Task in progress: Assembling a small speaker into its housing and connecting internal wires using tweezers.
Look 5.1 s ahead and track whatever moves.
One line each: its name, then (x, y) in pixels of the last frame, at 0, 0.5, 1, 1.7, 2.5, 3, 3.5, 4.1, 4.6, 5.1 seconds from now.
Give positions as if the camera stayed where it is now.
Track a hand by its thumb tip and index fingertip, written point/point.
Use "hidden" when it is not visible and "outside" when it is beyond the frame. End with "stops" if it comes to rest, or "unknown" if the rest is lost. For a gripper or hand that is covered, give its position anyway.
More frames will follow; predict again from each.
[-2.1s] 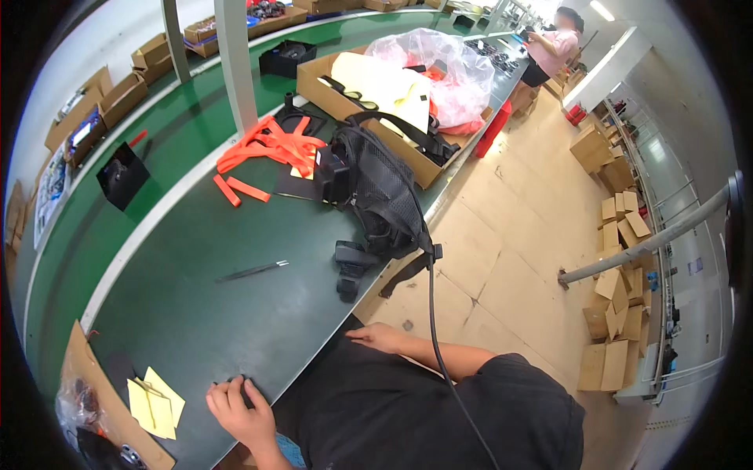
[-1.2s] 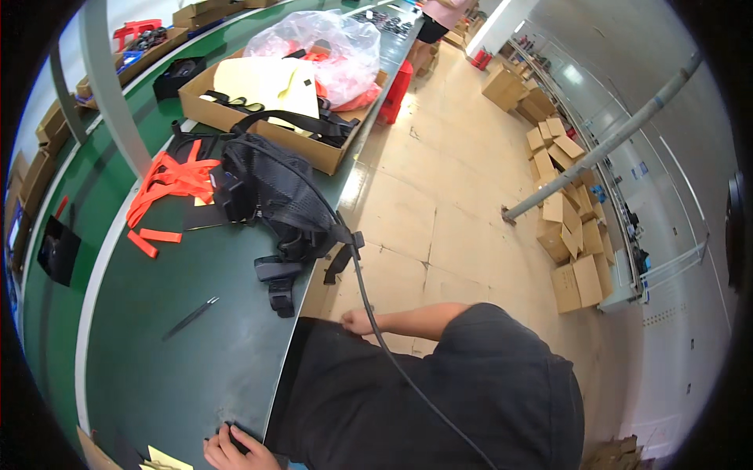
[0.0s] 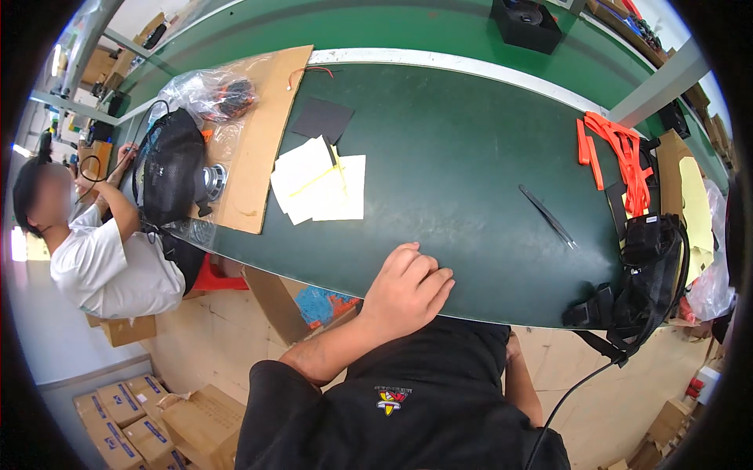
right hand: (497, 329)/(492, 322) (496, 342)/(494, 333) (497, 338)/(494, 323) (487, 324)/(488, 311) (508, 349)/(512, 340) (489, 354)/(485, 344) (489, 323)/(489, 318) (487, 333)/(487, 324) (493, 344)/(490, 341) (501, 323)/(492, 315)

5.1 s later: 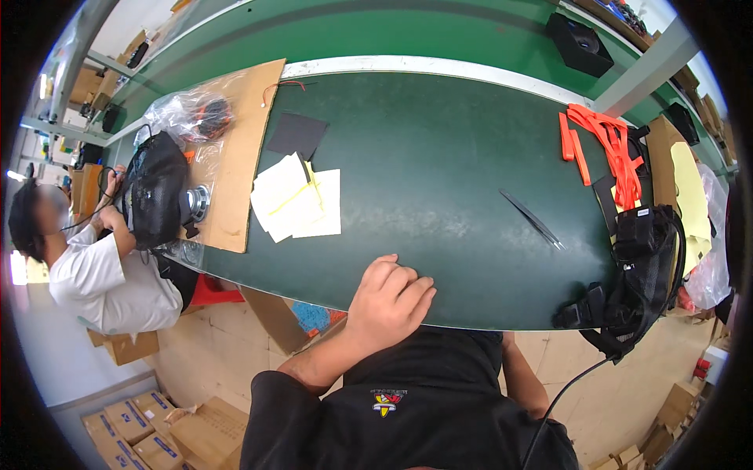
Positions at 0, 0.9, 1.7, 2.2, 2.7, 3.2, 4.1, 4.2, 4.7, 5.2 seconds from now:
left hand: (431, 289)/(431, 283) (430, 289)/(431, 283) (433, 290)/(433, 283) (433, 290)/(433, 283) (431, 288)/(430, 283) (431, 280)/(430, 275) (482, 370)/(493, 364) (481, 369)/(492, 365) (492, 372)/(500, 370) (499, 385)/(505, 386)
right hand: (497, 321)/(487, 313) (494, 333)/(490, 320) (504, 332)/(498, 325) (498, 339)/(494, 326) (495, 338)/(494, 335) (430, 180)/(425, 180) (367, 179)/(376, 178) stops

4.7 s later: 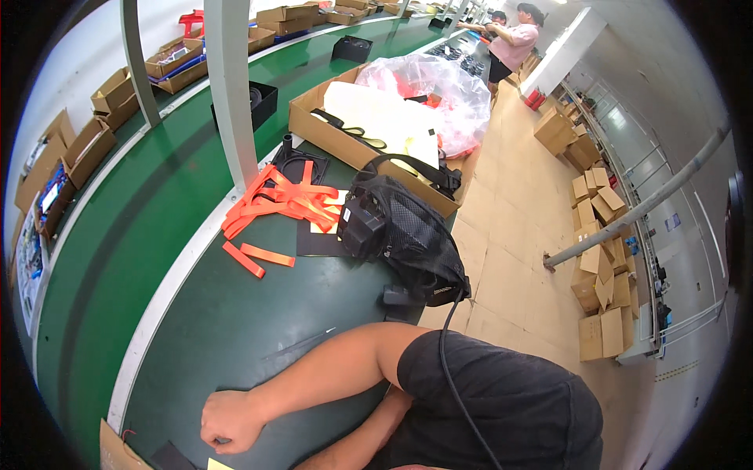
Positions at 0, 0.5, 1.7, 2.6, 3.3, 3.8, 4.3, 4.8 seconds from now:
left hand: (426, 392)/(429, 380) (440, 392)/(445, 381) (453, 371)/(453, 362) (452, 369)/(452, 364) (453, 362)/(448, 361) (453, 361)/(447, 358) (452, 362)/(448, 357) (447, 365)/(446, 361)

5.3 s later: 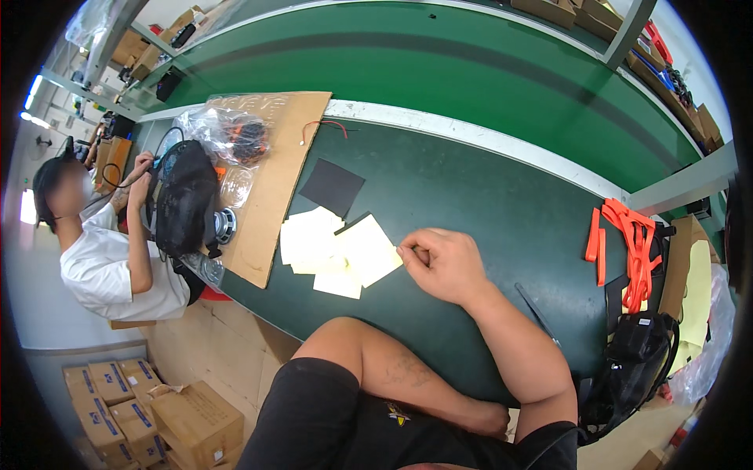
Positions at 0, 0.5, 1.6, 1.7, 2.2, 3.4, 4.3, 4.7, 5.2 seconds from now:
left hand: (492, 440)/(492, 435) (492, 439)/(492, 435) (490, 438)/(491, 434) (491, 440)/(492, 436) (490, 439)/(492, 436) (489, 438)/(492, 434) (489, 438)/(491, 435) (474, 422)/(486, 421) (471, 428)/(482, 426)
right hand: (406, 251)/(412, 253) (406, 251)/(411, 252) (406, 250)/(412, 253) (406, 250)/(412, 253) (406, 250)/(412, 253) (406, 251)/(411, 251) (404, 253)/(408, 254) (382, 250)/(389, 251) (397, 249)/(403, 253)

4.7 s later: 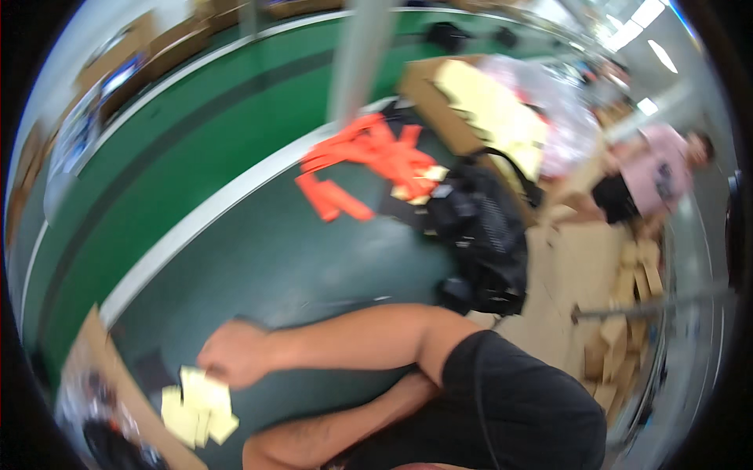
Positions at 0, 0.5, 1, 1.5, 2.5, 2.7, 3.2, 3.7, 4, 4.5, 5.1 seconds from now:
left hand: (437, 384)/(446, 370) (437, 392)/(446, 379) (471, 371)/(469, 368) stops
right hand: (215, 378)/(221, 373) (221, 368)/(227, 365) (227, 353)/(229, 349) (224, 364)/(226, 359) stops

